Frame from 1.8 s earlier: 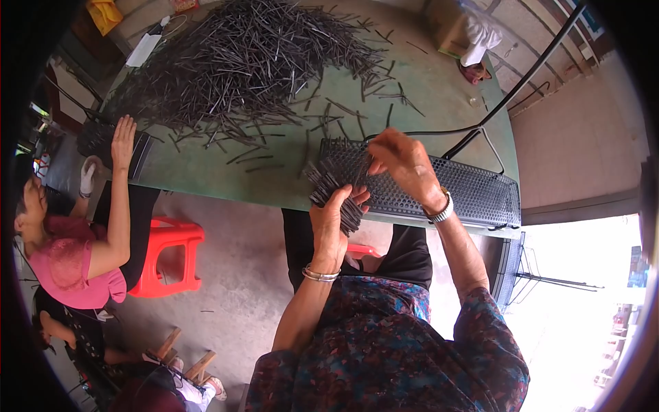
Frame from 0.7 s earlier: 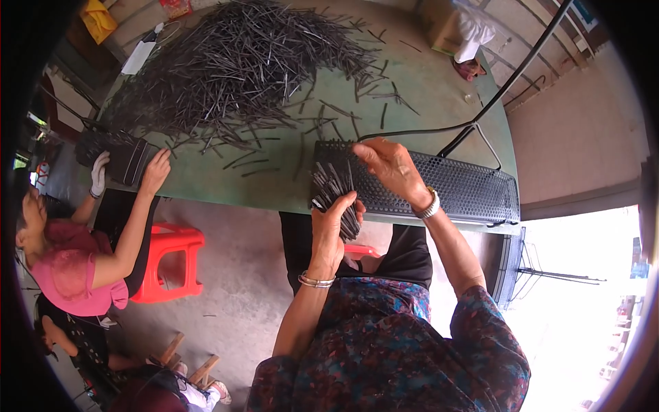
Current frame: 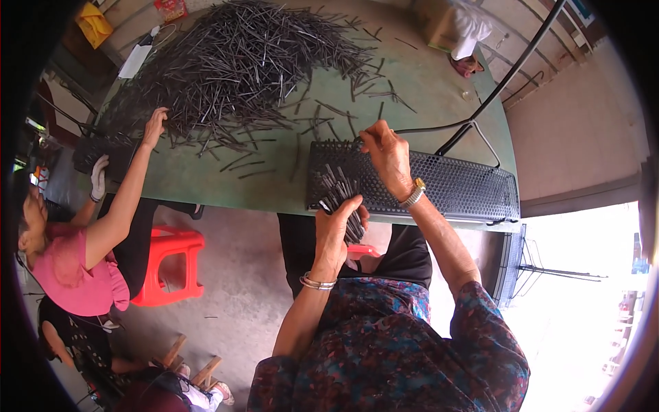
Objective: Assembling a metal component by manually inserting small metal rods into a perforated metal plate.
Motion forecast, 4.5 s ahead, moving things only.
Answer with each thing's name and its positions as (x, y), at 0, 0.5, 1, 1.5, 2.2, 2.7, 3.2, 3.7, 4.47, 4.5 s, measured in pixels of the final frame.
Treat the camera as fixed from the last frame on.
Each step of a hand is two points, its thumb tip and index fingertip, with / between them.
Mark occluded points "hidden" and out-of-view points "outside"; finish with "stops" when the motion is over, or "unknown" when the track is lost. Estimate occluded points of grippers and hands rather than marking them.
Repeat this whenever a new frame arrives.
bundle of thin dark metal rods: (341, 200) (354, 202) (360, 202) (367, 206) (365, 206) (372, 207) stops
left hand: (358, 196)/(359, 205) (372, 202)/(373, 211) (377, 202)/(377, 212) (383, 206)/(383, 217) (382, 204)/(383, 214) (389, 209)/(388, 215) stops
right hand: (364, 134)/(370, 136) (364, 168)/(362, 167) (365, 137)/(369, 134) (357, 141)/(361, 136) (383, 128)/(385, 127) (366, 141)/(368, 138) (377, 161)/(377, 163) (385, 136)/(385, 135) (390, 158)/(389, 157) (395, 150)/(394, 150)

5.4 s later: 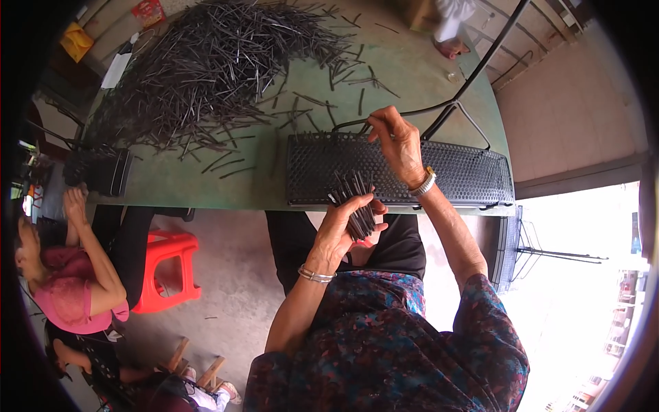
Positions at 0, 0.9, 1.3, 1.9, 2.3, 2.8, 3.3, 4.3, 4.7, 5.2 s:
left hand: (366, 194)/(372, 192) (363, 191)/(369, 192) (359, 188)/(363, 190) (356, 183)/(361, 181) (357, 184)/(363, 179) (358, 184)/(364, 187) (362, 182)/(367, 185) (364, 180)/(370, 177) (363, 180)/(368, 180) (360, 183)/(365, 184)
right hand: (373, 123)/(376, 119) (356, 128)/(359, 124) (368, 142)/(373, 135) (394, 125)/(394, 125) (391, 120)/(390, 119) (376, 130)/(375, 123) (374, 131)/(377, 125) (407, 126)/(406, 123) (404, 124)/(404, 121) (393, 130)/(392, 127)

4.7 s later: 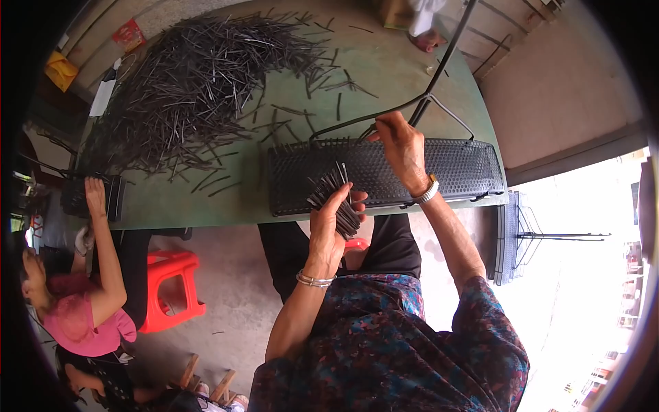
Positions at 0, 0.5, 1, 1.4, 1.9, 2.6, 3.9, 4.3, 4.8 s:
bundle of thin dark metal rods: (336, 200) (335, 202) (336, 201) (340, 202) (347, 205) (349, 208) stops
left hand: (344, 185)/(350, 184) (342, 188)/(348, 189) (343, 187)/(348, 190) (353, 186)/(357, 185) (364, 193)/(368, 191) (358, 193)/(365, 191) stops
right hand: (381, 124)/(381, 122) (371, 132)/(370, 128) (368, 135)/(366, 127) (353, 177)/(355, 180) (368, 179)/(365, 179) (387, 124)/(388, 121) (369, 132)/(371, 127) stops

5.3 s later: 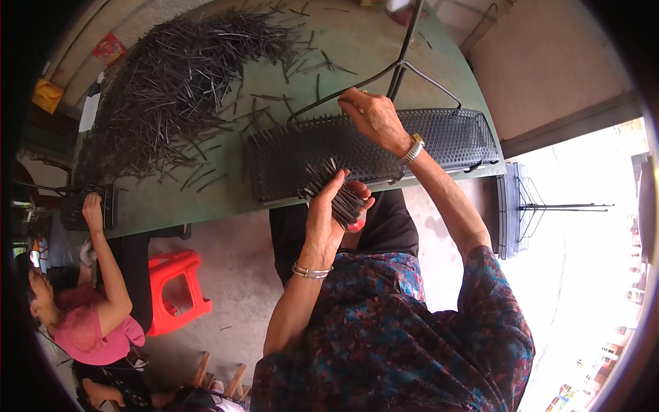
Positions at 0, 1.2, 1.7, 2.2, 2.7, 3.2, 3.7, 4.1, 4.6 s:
bundle of thin dark metal rods: (333, 193) (333, 190) (337, 184) (341, 183) (343, 185) (343, 186) stops
left hand: (337, 174)/(347, 174) (339, 170)/(350, 174) (347, 165)/(355, 167) (357, 167)/(362, 169) (350, 165)/(358, 163) (350, 168)/(361, 165) (350, 170)/(360, 166) stops
right hand: (343, 106)/(345, 100) (362, 111)/(357, 100) (349, 157)/(347, 146) (362, 155)/(357, 153) (390, 99)/(390, 94) (383, 96)/(384, 93) (384, 98)/(384, 94) (378, 100)/(377, 96) (373, 114)/(370, 107)

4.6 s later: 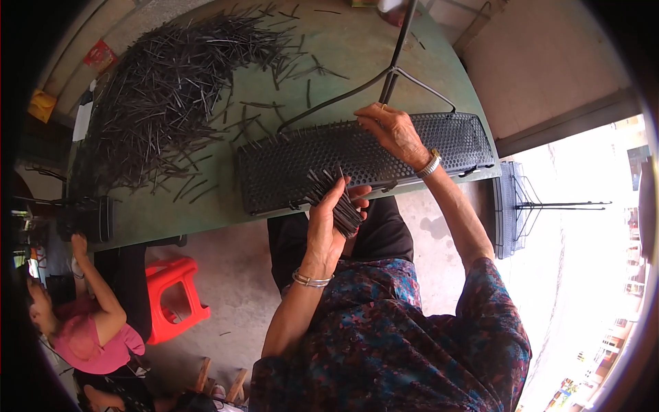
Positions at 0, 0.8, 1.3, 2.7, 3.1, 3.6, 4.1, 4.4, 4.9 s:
bundle of thin dark metal rods: (335, 201) (337, 200) (340, 198) (356, 201) stops
left hand: (337, 180)/(349, 178) (342, 180)/(350, 181) (348, 179)/(355, 179) (361, 183)/(370, 182) stops
right hand: (365, 121)/(362, 114) (367, 116)/(364, 110) (358, 156)/(358, 146) (393, 106)/(392, 102) (389, 105)/(388, 103) (381, 111)/(379, 107) (379, 117)/(374, 111) (383, 113)/(378, 109) (382, 108)/(378, 106)

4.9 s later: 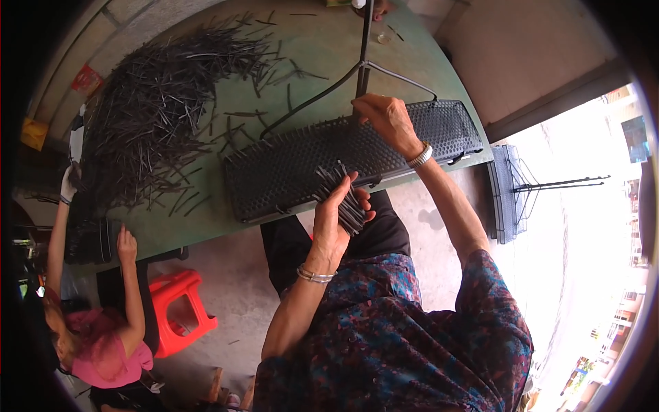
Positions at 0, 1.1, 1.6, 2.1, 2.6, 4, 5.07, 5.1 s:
left hand: (343, 178)/(355, 176) (344, 178)/(354, 179) (341, 179)/(350, 177) (343, 179)/(353, 177) (342, 176)/(354, 176) (346, 174)/(351, 174) (352, 169)/(357, 174) (354, 170)/(358, 174)
right hand: (361, 105)/(357, 103) (358, 108)/(355, 104) (357, 110)/(355, 106) (360, 110)/(358, 104) (368, 111)/(362, 102) (359, 125)/(364, 118) (395, 104)/(393, 102) (395, 100)/(393, 98)

